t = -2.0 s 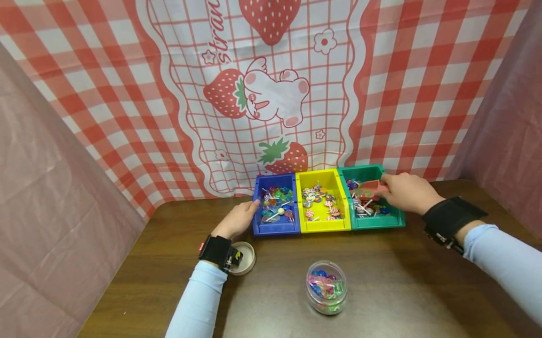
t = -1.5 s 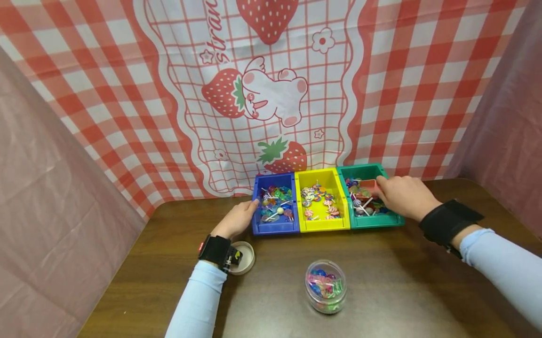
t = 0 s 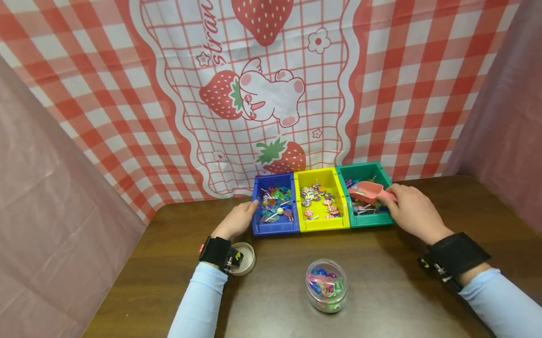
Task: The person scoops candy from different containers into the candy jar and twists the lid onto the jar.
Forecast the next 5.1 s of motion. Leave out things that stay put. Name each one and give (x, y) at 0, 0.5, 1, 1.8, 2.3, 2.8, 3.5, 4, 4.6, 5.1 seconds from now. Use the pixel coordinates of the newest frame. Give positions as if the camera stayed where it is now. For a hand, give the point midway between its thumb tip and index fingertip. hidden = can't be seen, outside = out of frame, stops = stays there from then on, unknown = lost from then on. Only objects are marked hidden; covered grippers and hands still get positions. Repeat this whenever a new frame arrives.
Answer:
pink plastic scoop: (369, 192) (372, 187) (377, 176) (357, 199) (354, 248) (353, 258) (353, 262) (353, 266) (351, 263) (355, 257)
right hand: (386, 196) (390, 192) (398, 184) (378, 202) (373, 241) (372, 252) (369, 254) (366, 255) (363, 253) (371, 247)

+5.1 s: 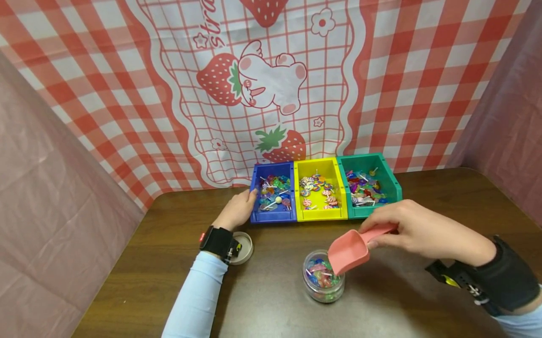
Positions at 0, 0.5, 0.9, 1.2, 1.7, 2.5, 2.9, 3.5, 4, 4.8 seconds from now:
pink plastic scoop: (351, 250) (384, 179) (384, 177) (377, 173) (371, 178) (375, 180) (371, 187) (368, 178) stops
right hand: (367, 241) (401, 187) (401, 186) (388, 182) (381, 181) (385, 181) (384, 186) (381, 179) stops

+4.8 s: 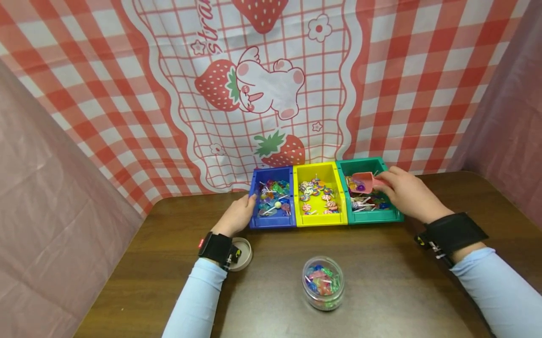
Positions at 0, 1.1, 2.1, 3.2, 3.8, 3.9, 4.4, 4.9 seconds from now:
pink plastic scoop: (363, 183) (360, 183) (369, 182) (363, 179) (348, 221) (346, 227) (342, 247) (341, 251)
right hand: (378, 183) (372, 183) (393, 175) (388, 178) (366, 203) (363, 209) (358, 224) (355, 229)

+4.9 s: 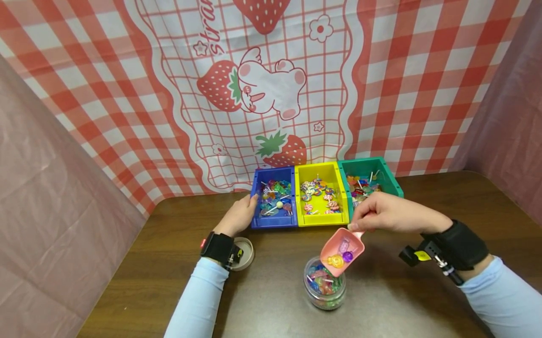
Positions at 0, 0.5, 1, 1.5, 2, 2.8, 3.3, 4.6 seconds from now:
pink plastic scoop: (343, 251) (342, 254) (342, 256) (349, 220) (378, 177) (375, 180) (374, 186) (369, 186)
right hand: (357, 229) (354, 236) (353, 239) (366, 209) (391, 176) (391, 186) (382, 187) (383, 184)

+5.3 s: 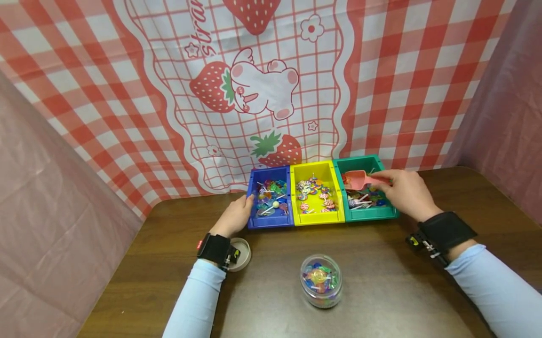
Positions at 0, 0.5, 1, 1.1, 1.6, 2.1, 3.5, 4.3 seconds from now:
right hand: (377, 180) (370, 183) (376, 183) (378, 184) (370, 188) (373, 182) (371, 187) (368, 187)

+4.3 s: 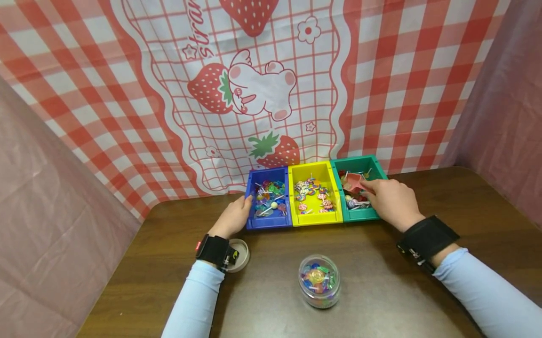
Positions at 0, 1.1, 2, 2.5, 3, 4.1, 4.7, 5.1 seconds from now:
pink plastic scoop: (354, 182) (355, 181) (360, 184) (361, 182) (355, 186) (361, 180) (360, 169) (363, 164)
right hand: (365, 187) (369, 181) (379, 176) (383, 176) (371, 182) (385, 174) (389, 168) (390, 163)

